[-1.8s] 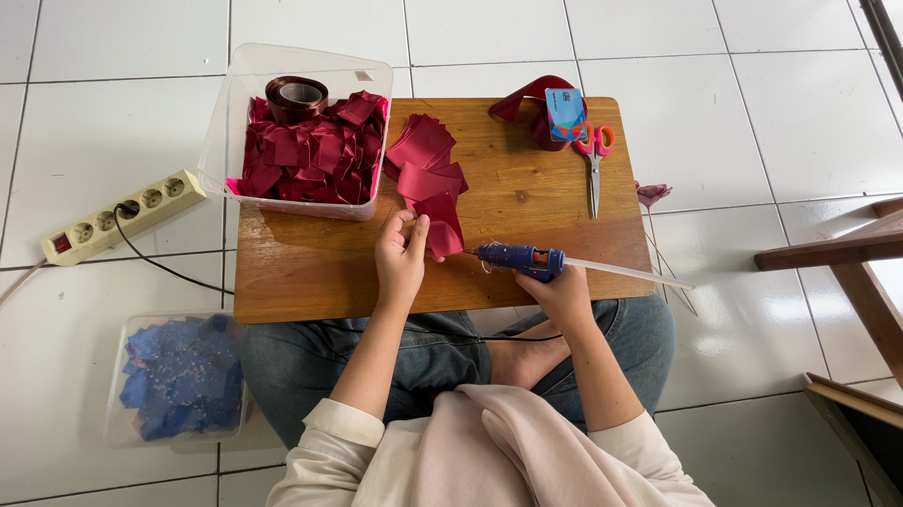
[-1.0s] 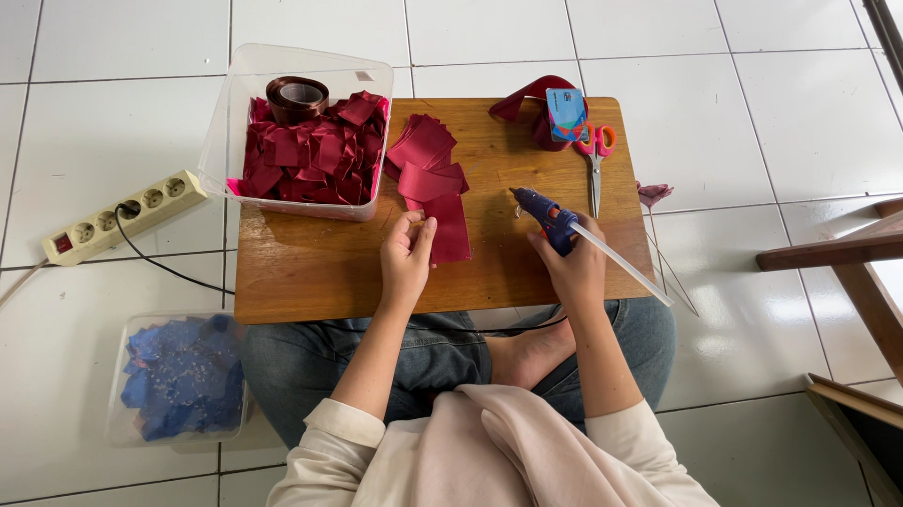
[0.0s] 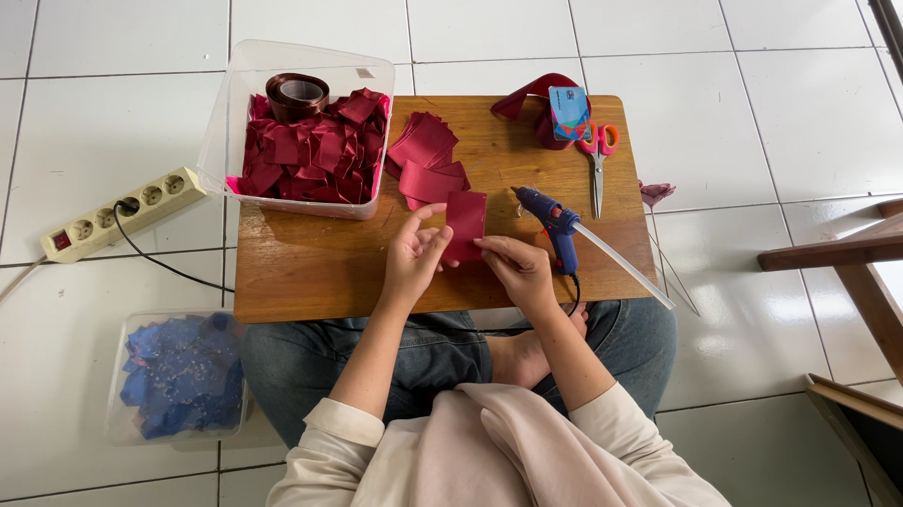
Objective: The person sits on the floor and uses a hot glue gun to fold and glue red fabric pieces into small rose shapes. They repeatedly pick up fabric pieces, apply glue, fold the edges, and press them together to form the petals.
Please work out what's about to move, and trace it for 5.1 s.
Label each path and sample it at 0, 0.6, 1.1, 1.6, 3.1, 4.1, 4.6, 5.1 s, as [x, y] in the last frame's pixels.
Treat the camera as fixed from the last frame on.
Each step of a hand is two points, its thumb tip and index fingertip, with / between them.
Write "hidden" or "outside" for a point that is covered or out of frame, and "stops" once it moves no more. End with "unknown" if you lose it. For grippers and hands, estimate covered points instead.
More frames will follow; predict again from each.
red satin fabric piece: [464, 227] [477, 215] [478, 212] [476, 214] [459, 237] [468, 255] [448, 266] [443, 270]
left hand: [449, 230]/[445, 208] [466, 244]/[464, 236] [472, 250]/[464, 230] [467, 247]/[465, 232] [460, 235]/[458, 223] [468, 239]/[468, 238] [447, 236]/[452, 243] [448, 232]/[453, 240]
right hand: [482, 250]/[475, 242] [485, 238]/[486, 233] [475, 233]/[480, 233] [468, 233]/[475, 234] [456, 257]/[462, 258] [478, 239]/[484, 235] [469, 253]/[459, 242] [465, 255]/[453, 245]

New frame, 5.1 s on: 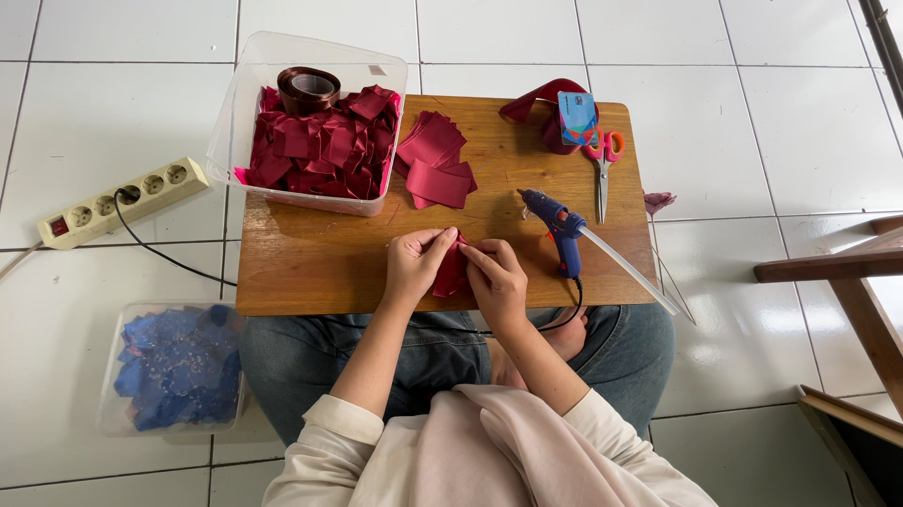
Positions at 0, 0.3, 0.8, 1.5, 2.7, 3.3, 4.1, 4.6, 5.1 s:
blue hot glue gun: [557, 218] [557, 218] [557, 218] [557, 218] [557, 218] [557, 218] [561, 228] [532, 245] [529, 245]
red satin fabric piece: [450, 268] [453, 271] [461, 266] [470, 273] [480, 240] [476, 233] stops
left hand: [456, 230]/[461, 239] [456, 234]/[459, 246] [466, 232]/[469, 234] [478, 241]/[479, 245] [485, 257]/[472, 230] [469, 236]/[466, 236] [459, 231]/[464, 222] stops
right hand: [472, 254]/[461, 243] [478, 251]/[460, 251] [473, 247]/[471, 245] [472, 255]/[477, 263] [490, 249]/[493, 244] [543, 258]/[551, 265] [540, 248]/[549, 247] [513, 250]/[530, 268] [509, 252]/[528, 271]

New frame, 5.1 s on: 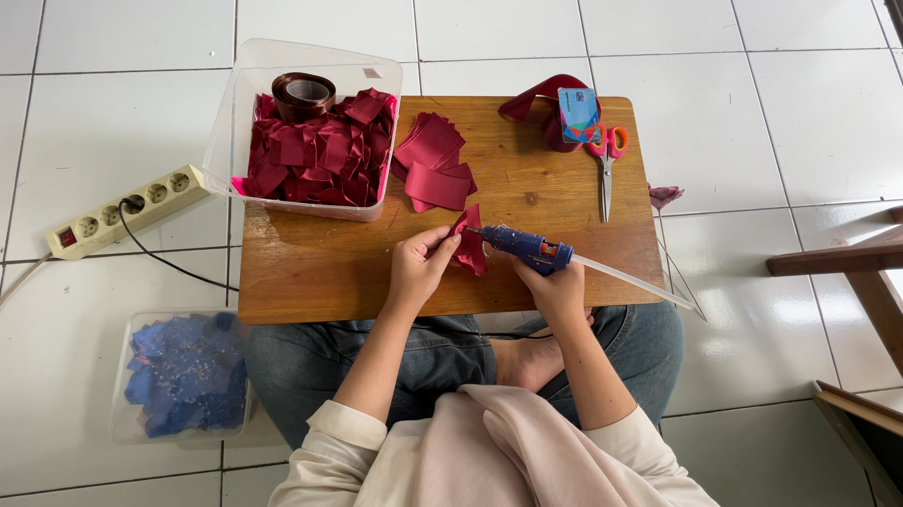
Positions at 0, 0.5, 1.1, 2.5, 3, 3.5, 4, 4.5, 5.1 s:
blue hot glue gun: [531, 248] [528, 249] [539, 247] [530, 262] [543, 259] [544, 245] [552, 219] stops
red satin fabric piece: [470, 241] [470, 242] [470, 240] [463, 231] [464, 231] [464, 232] [463, 232] [466, 232] [473, 221]
right hand: [510, 255]/[530, 274] [515, 257]/[532, 276] [523, 255]/[542, 277] [517, 275]/[539, 291] [526, 270]/[551, 290] [526, 255]/[551, 267] [525, 236]/[574, 220] [490, 269]/[516, 235] [492, 246]/[515, 221]

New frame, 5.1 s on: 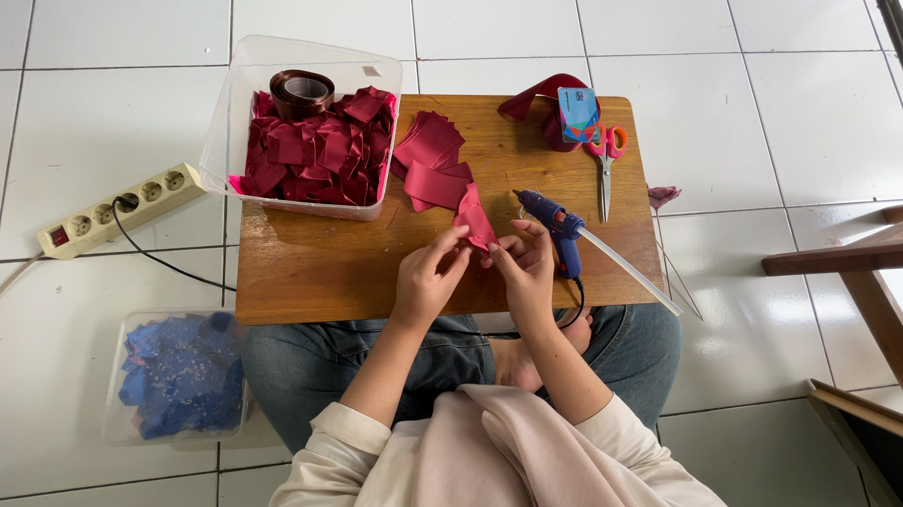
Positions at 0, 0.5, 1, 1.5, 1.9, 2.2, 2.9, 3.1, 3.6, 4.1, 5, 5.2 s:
red satin fabric piece: [474, 221] [466, 225] [466, 222] [469, 221] [469, 223] [469, 224] [467, 223] [466, 222] [468, 221] [479, 269] [486, 265] [486, 236]
left hand: [465, 248]/[470, 223] [464, 249]/[476, 245] [471, 252]/[473, 247] [474, 253]/[471, 249] [469, 251]/[463, 250] [462, 246]/[446, 241] [461, 243]/[423, 228] [459, 241]/[421, 226] [460, 241]/[427, 215] [454, 256]/[438, 206] [458, 255]/[444, 198] [464, 266]/[446, 198]
right hand: [492, 246]/[516, 221] [492, 248]/[510, 224] [486, 252]/[492, 245] [481, 248]/[489, 249] [479, 247]/[489, 249] [474, 245]/[490, 247] [471, 245]/[495, 234] [472, 243]/[496, 230] [481, 244]/[499, 227] [553, 242]/[496, 227] [548, 234]/[481, 240] [550, 236]/[500, 217]

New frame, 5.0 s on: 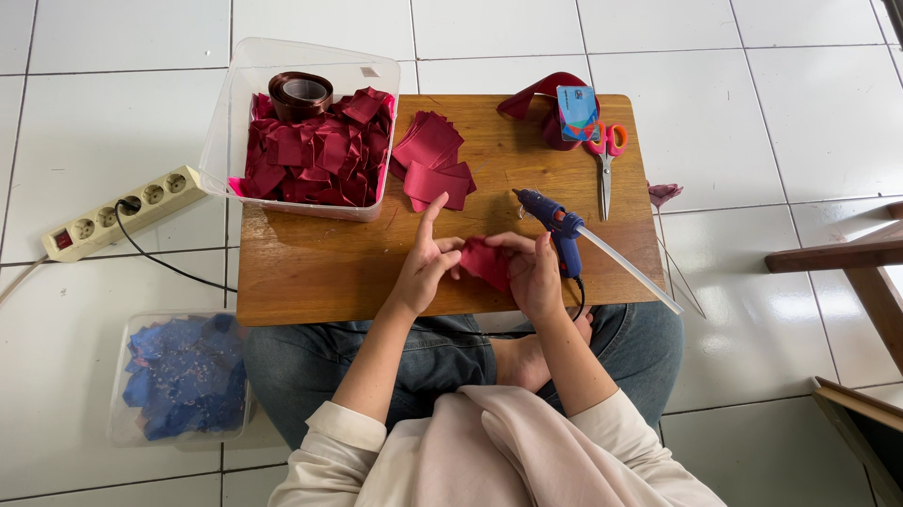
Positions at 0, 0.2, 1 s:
red satin fabric piece: [485, 263] [485, 234] [487, 225]
left hand: [457, 253]/[443, 196] [463, 264]/[445, 196] [477, 250]/[478, 249]
right hand: [548, 231]/[480, 238] [550, 233]/[499, 214] [498, 249]/[504, 224]

